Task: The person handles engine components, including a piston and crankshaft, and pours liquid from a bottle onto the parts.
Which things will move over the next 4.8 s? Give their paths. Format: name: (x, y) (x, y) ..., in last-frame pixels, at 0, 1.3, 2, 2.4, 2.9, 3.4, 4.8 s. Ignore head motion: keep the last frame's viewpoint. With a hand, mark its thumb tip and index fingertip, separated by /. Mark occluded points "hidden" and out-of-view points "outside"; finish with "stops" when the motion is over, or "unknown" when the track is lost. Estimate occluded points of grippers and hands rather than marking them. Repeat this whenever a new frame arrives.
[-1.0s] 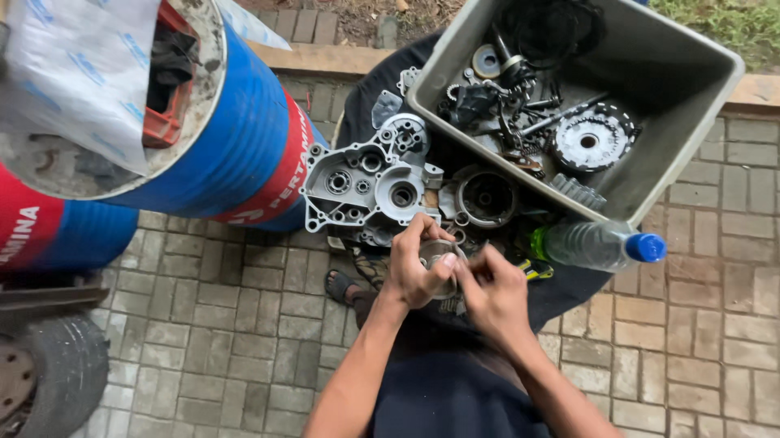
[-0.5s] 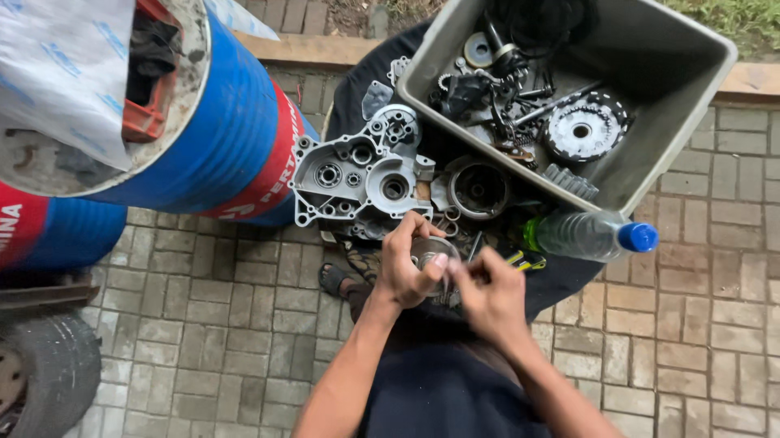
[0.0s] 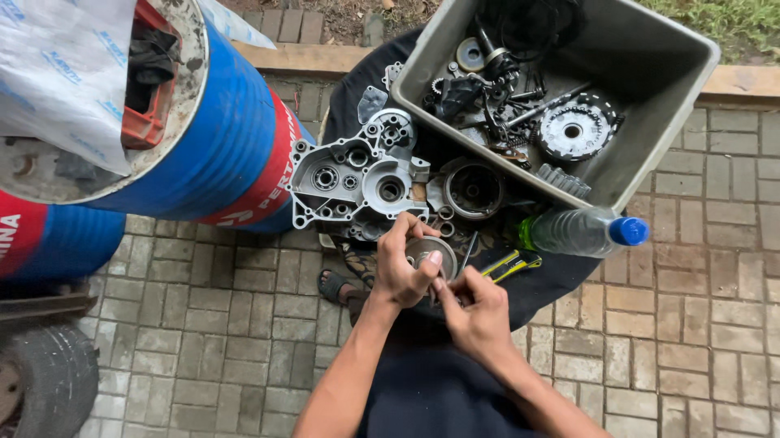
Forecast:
thin metal scraper blade: (435, 290) (458, 251) (461, 249) (457, 262) (443, 232) (451, 262) (453, 237)
right hand: (436, 284)/(448, 297) (452, 255)/(464, 271) (454, 258)/(468, 272) (451, 271)/(465, 282) (441, 242)/(454, 249) (446, 270)/(460, 273) (449, 249)/(462, 256)

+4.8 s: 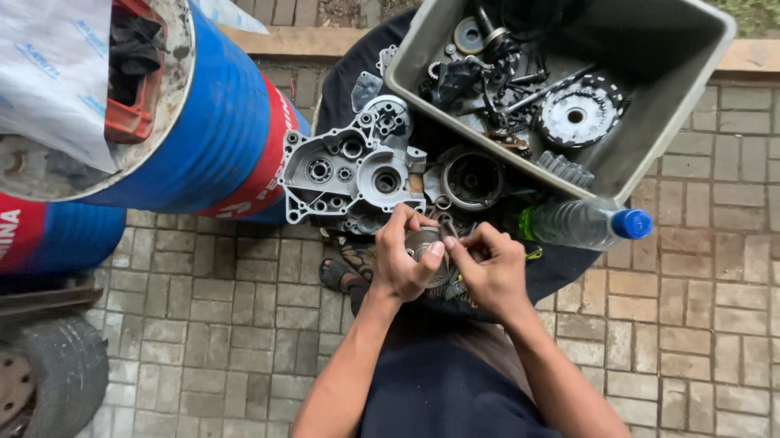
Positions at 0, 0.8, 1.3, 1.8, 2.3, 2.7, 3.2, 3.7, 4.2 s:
metal crankshaft with connecting rod: (425, 249) (429, 247) (423, 246) (418, 253) (422, 256) (420, 253) (421, 250) (421, 251) (438, 263)
thin metal scraper blade: (451, 231) (454, 235) (456, 237) (452, 237) (453, 237) (454, 237) (454, 238) (458, 239) (463, 241)
left hand: (440, 248)/(415, 233) (437, 242)/(411, 238) (436, 241)/(407, 243) (426, 250)/(399, 249) (423, 256)/(398, 254) (426, 248)/(398, 251) (426, 246)/(399, 249) (422, 248)/(396, 251) (457, 282)/(424, 260)
right hand: (447, 244)/(460, 250) (446, 263)/(457, 279) (452, 250)/(466, 266) (449, 249)/(464, 261) (432, 279)/(449, 290) (449, 248)/(463, 263) (450, 252)/(465, 263) (441, 260)/(454, 274) (463, 252)/(471, 259)

